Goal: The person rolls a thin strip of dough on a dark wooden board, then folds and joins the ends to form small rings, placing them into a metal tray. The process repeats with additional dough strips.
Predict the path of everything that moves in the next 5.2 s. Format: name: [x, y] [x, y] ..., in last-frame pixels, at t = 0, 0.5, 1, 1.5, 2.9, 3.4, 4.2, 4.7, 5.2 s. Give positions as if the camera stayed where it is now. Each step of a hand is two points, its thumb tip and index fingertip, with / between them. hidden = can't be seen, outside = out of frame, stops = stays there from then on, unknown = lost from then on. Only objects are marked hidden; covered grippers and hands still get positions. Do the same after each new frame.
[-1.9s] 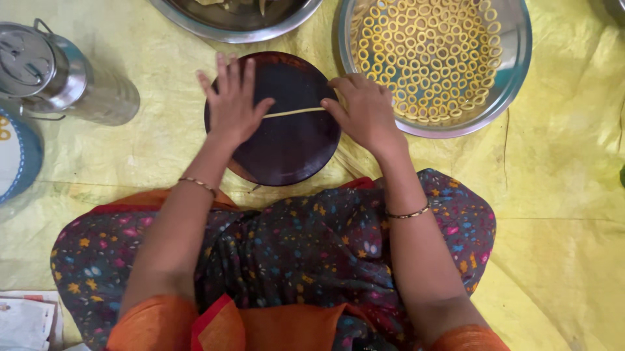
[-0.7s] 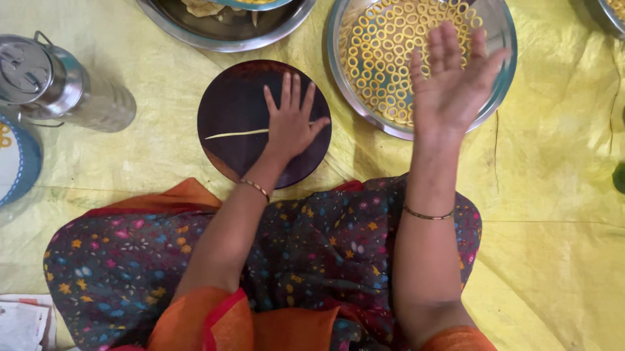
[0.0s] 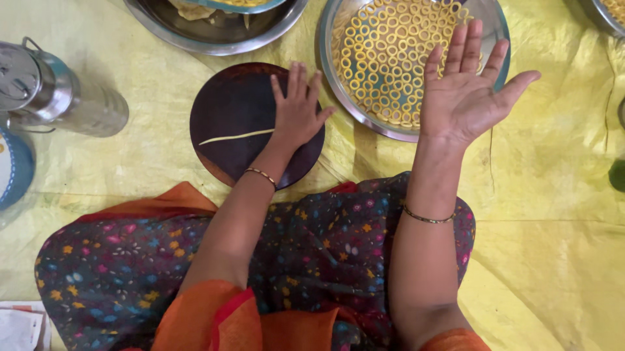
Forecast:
left hand: [336, 109]/[318, 71] [352, 127]/[341, 88] [264, 143]/[261, 140] [173, 140]/[162, 140] [227, 154]/[187, 132] [233, 150]/[199, 125] [231, 150]/[202, 121] [224, 145]/[189, 121] [236, 150]/[210, 122]
right hand: [544, 71]/[504, 37] [506, 56]/[478, 29] [546, 65]/[512, 19] [482, 68]/[443, 31] [434, 63]/[399, 41] [425, 64]/[391, 44] [409, 61]/[378, 43] [428, 62]/[408, 45] [326, 89]/[309, 85]

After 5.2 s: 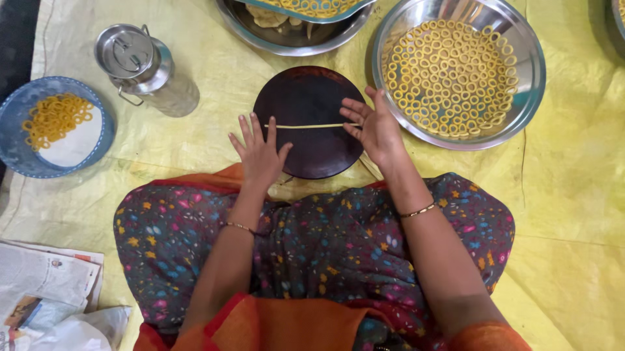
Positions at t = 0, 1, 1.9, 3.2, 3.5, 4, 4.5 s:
thin yellow dough strip: [312, 127] [314, 122] [316, 139] [318, 128] [317, 140] [315, 143] [312, 126]
left hand: [290, 144]/[271, 117] [318, 148]/[299, 116] [338, 181]/[318, 146] [343, 150]/[319, 119] [353, 166]/[331, 134] [355, 172]/[336, 139] [363, 139]/[343, 106]
right hand: [383, 91]/[364, 89] [425, 71]/[405, 66] [428, 71]/[411, 61] [431, 67]/[419, 58] [430, 68]/[421, 57] [439, 70]/[430, 61] [444, 69]/[429, 59]

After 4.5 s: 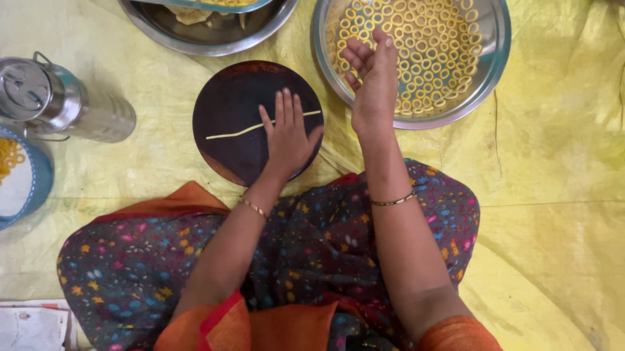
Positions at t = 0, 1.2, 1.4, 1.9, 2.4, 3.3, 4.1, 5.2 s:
thin yellow dough strip: [263, 125] [260, 117] [259, 118] [261, 127] [266, 137] [266, 131] [263, 128] [261, 133]
left hand: [322, 129]/[294, 95] [330, 115]/[301, 82] [337, 115]/[310, 81] [342, 131]/[315, 98] [352, 163]/[328, 125] [335, 145]/[307, 111] [318, 139]/[289, 108] [330, 156]/[303, 123]
right hand: [389, 42]/[374, 29] [395, 35]/[375, 20] [392, 36]/[372, 22] [393, 42]/[372, 27] [392, 39]/[374, 25] [383, 38]/[365, 26] [374, 44]/[355, 33] [368, 44]/[352, 33]

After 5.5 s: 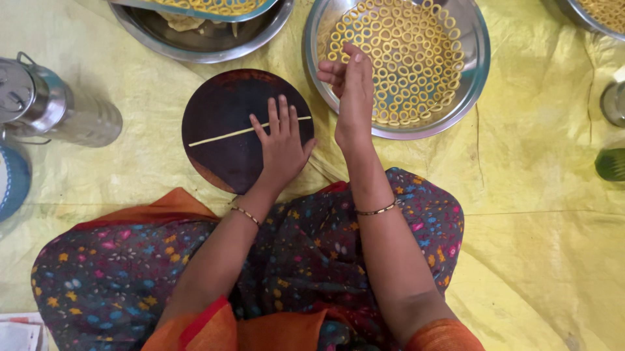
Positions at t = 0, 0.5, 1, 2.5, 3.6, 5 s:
thin yellow dough strip: [250, 130] [252, 143] [250, 130] [255, 134] [250, 130] [255, 160]
left hand: [316, 143]/[293, 108] [326, 167]/[307, 133] [299, 130]/[268, 100] [291, 124]/[266, 89] [291, 103]/[271, 69] [285, 163]/[271, 124]
right hand: [360, 57]/[344, 46] [355, 56]/[341, 46] [352, 56]/[339, 45] [342, 59]/[334, 46] [339, 59]/[334, 45] [319, 66]/[317, 53]

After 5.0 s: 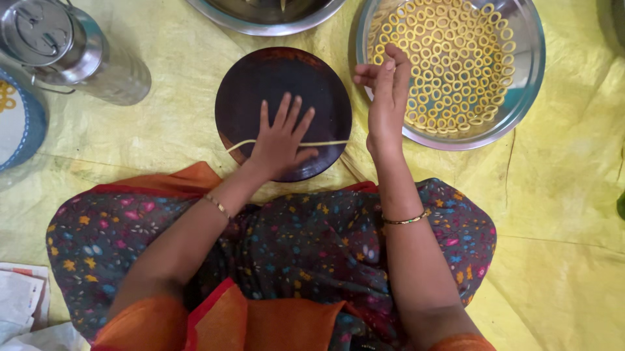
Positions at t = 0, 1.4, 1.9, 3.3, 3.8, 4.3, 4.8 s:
thin yellow dough strip: [286, 144] [288, 125] [290, 116] [280, 107] [275, 115] [277, 119] [274, 123]
left hand: [316, 153]/[311, 110] [346, 129]/[341, 85] [347, 99]/[336, 57] [209, 132]/[194, 106] [296, 107]/[300, 91] [312, 115]/[310, 110] [311, 102]/[311, 101]
right hand: [392, 63]/[386, 47] [400, 60]/[394, 43] [400, 61]/[395, 43] [351, 109]/[347, 103] [339, 102]/[339, 94] [339, 102]/[339, 91] [322, 111]/[323, 99]

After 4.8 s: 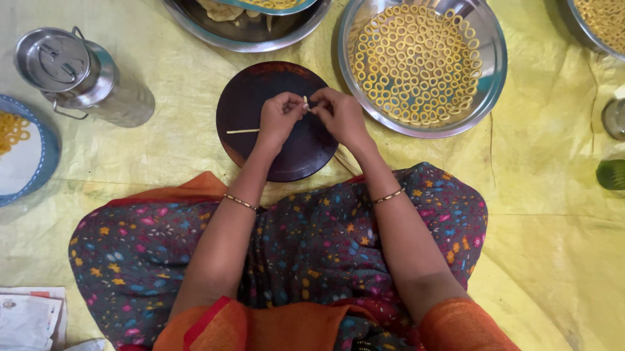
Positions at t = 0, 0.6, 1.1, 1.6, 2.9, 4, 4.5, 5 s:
small yellow dough ring: hidden hidden [305, 109] [311, 114] [309, 112] [305, 136] [295, 127] [286, 123]
left hand: [305, 105]/[305, 104] [308, 105]/[311, 107] [302, 107]/[305, 109] [308, 112]/[308, 114] [307, 117]/[304, 116] [295, 127]/[303, 132] [287, 125]/[292, 129] [284, 124]/[290, 122]
right hand: [316, 110]/[316, 99] [316, 105]/[317, 91] [315, 109]/[309, 95] [314, 113]/[313, 103] [315, 111]/[310, 93] [304, 128]/[296, 112] [310, 106]/[309, 96] [310, 107]/[311, 95]

